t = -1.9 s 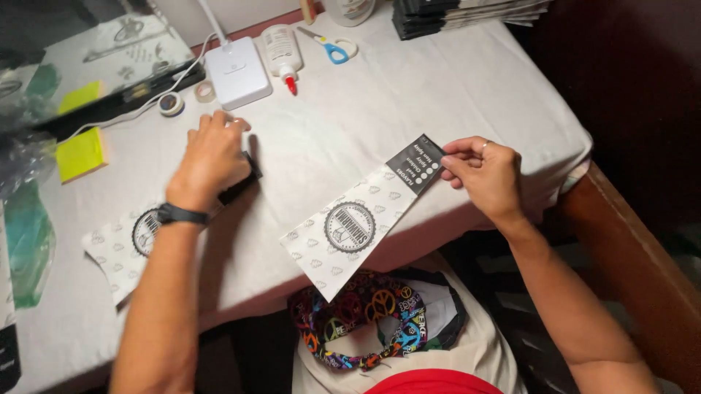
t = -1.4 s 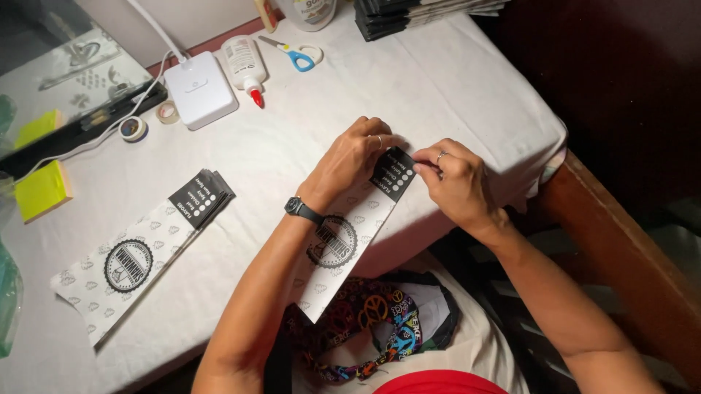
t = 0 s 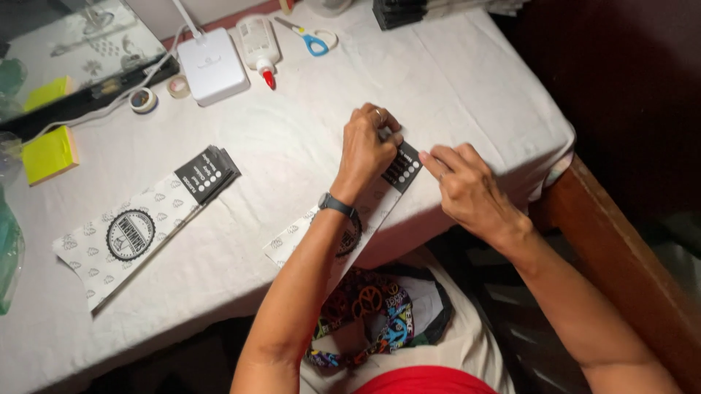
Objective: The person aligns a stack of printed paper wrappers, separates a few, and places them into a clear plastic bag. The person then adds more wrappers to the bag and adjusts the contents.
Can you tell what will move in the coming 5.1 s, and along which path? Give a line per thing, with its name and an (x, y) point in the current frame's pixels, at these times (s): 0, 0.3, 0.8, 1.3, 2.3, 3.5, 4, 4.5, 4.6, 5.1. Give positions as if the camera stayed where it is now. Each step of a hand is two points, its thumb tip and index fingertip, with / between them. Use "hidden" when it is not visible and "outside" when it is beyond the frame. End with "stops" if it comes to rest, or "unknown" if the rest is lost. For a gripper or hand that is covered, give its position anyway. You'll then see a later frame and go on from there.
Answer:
single printed shawarma wrapper: (359, 219) (355, 222) (341, 230) (349, 232) (334, 271) (159, 221) hidden hidden hidden hidden
thin stack of printed wrappers: (148, 224) (148, 224) (148, 224) (148, 224) (148, 224) (144, 257) (169, 247) (198, 233) (201, 228) (216, 226)
left hand: (400, 137)/(395, 131) (384, 129)/(395, 123) (359, 143)/(362, 132) (371, 141)/(363, 137) (334, 210)/(313, 172) (153, 238)/(140, 206) (120, 259)/(41, 228) (181, 276)/(97, 238) (193, 272)/(116, 239) (193, 271)/(126, 243)
right hand: (446, 173)/(421, 158) (454, 166)/(445, 160) (464, 154)/(454, 156) (382, 183)/(377, 156) (342, 196)/(342, 188) (198, 191)/(175, 146) (278, 190)/(266, 174) (321, 202)/(310, 143) (327, 183)/(318, 153) (326, 160)/(323, 146)

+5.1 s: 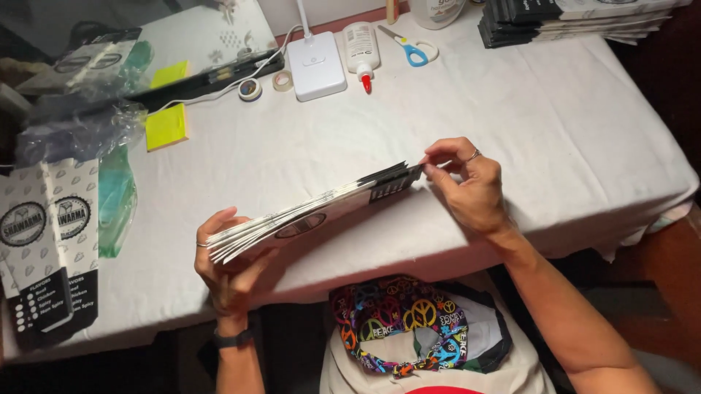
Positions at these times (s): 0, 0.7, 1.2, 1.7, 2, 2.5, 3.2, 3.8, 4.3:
thin stack of printed wrappers: (318, 212) (318, 227) (318, 225) (318, 218) (318, 218) (315, 221) (315, 221) (321, 224) (320, 227)
left hand: (281, 250)/(231, 213) (271, 250)/(237, 210) (268, 250)/(237, 208) (266, 232)/(235, 204) (267, 228)/(238, 204) (266, 231)/(236, 205) (265, 231)/(236, 207) (273, 249)/(238, 205) (275, 250)/(240, 204)
right hand: (423, 166)/(424, 152) (414, 179)/(411, 170) (416, 172)/(413, 168) (420, 183)/(422, 163) (425, 170)/(430, 161) (427, 174)/(434, 169) (412, 183)/(415, 172) (422, 176)/(424, 165) (418, 180)/(413, 170)

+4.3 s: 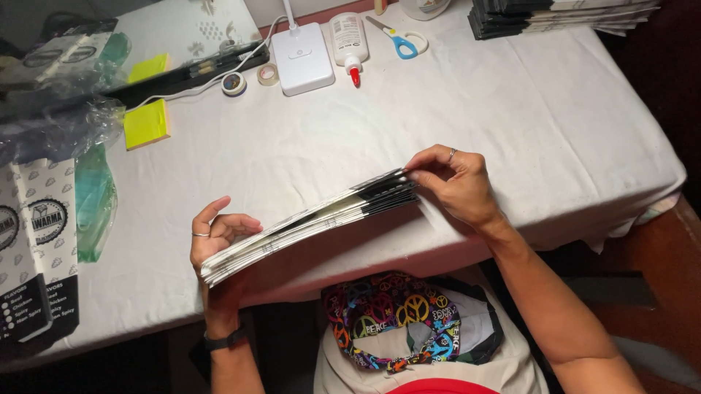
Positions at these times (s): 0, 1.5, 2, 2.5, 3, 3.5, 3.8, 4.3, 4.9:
thin stack of printed wrappers: (310, 224) (317, 236) (314, 235) (316, 231) (316, 233) (326, 240) (407, 297) (470, 358) outside
left hand: (263, 249)/(226, 202) (270, 261)/(231, 232) (272, 257)/(234, 232) (265, 247)/(230, 232) (276, 254)/(237, 230) (283, 258)/(243, 245) (320, 342)/(274, 259) (481, 361)/(474, 339) (484, 388)/(489, 392)
right hand: (409, 175)/(403, 164) (428, 188)/(425, 179) (420, 211)/(413, 178) (433, 202)/(432, 195) (430, 224)/(424, 156) (431, 223)/(438, 187) (503, 274)/(520, 229) (480, 348)/(483, 335) outside/(501, 387)

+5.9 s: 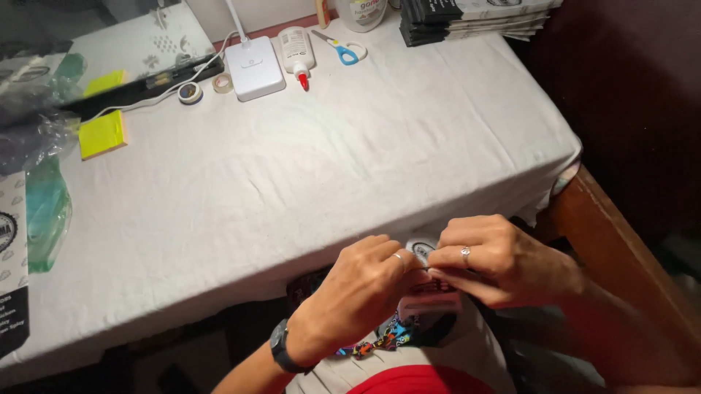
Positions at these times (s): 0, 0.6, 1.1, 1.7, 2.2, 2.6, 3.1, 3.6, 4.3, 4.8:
thin stack of printed wrappers: (427, 274) (386, 188) (400, 167) (481, 40) outside hidden hidden hidden hidden hidden
thick stack of printed wrappers: (478, 19) (478, 19) (478, 19) (478, 19) (478, 19) (484, 1) (491, 4) (404, 66) (303, 126) (295, 140)
left hand: (427, 273)/(409, 273) (280, 184)/(275, 177) (330, 195)/(332, 153) (393, 62)/(396, 30) (418, 17)/outside (412, 13)/(412, 16) (426, 36)/(412, 36) (328, 51)/outside (282, 137)/outside (326, 197)/(236, 124)
right hand: (432, 273)/(431, 266) (463, 200)/(445, 188) (470, 150)/(456, 139) (541, 45)/(568, 7) outside outside outside (480, 122)/(489, 91) (305, 162)/(315, 124) (279, 186)/(328, 80)

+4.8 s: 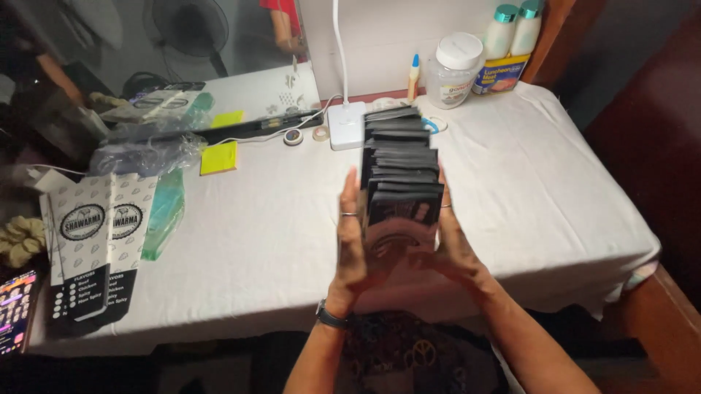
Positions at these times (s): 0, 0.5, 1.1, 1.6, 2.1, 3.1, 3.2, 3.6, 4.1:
thick stack of printed wrappers: (402, 192) (411, 180) (420, 177) (417, 172) (417, 183) (429, 184) (416, 182) (421, 186) (425, 183)
left hand: (417, 244)/(353, 171) (409, 233)/(357, 167) (405, 241)/(371, 163) (419, 234)/(364, 159) (421, 235)/(361, 157) (431, 237)/(387, 166) (428, 241)/(378, 160) (423, 237)/(388, 176) (426, 238)/(390, 178)
right hand: (387, 227)/(440, 149) (402, 251)/(421, 182) (378, 292)/(408, 274) (473, 149)/(424, 100) (441, 127)/(390, 78) (450, 241)/(451, 168) (452, 247)/(454, 186) (430, 252)/(440, 180) (413, 254)/(431, 191)

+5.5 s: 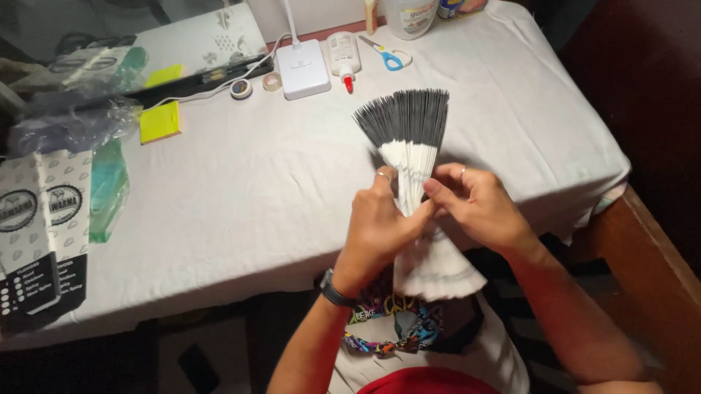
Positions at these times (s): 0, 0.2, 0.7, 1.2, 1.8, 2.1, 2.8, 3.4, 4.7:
thick stack of printed wrappers: (414, 188) (423, 194) (424, 196) (425, 197) (422, 199) (391, 183) (405, 142) (398, 134) (398, 118)
left hand: (428, 203)/(398, 181) (432, 193)/(406, 179) (425, 199)/(404, 179) (424, 204)/(404, 180) (424, 199)/(403, 178) (366, 194)/(372, 165) (396, 160)/(378, 124) (410, 184)/(354, 117) (405, 168)/(333, 99)
right hand: (420, 179)/(419, 177) (423, 175)/(424, 177) (423, 193)/(426, 177) (431, 197)/(429, 180) (443, 200)/(428, 168) (557, 146)/(549, 98) (430, 139)/(449, 91) (393, 178)/(406, 153) (390, 162)/(397, 139)

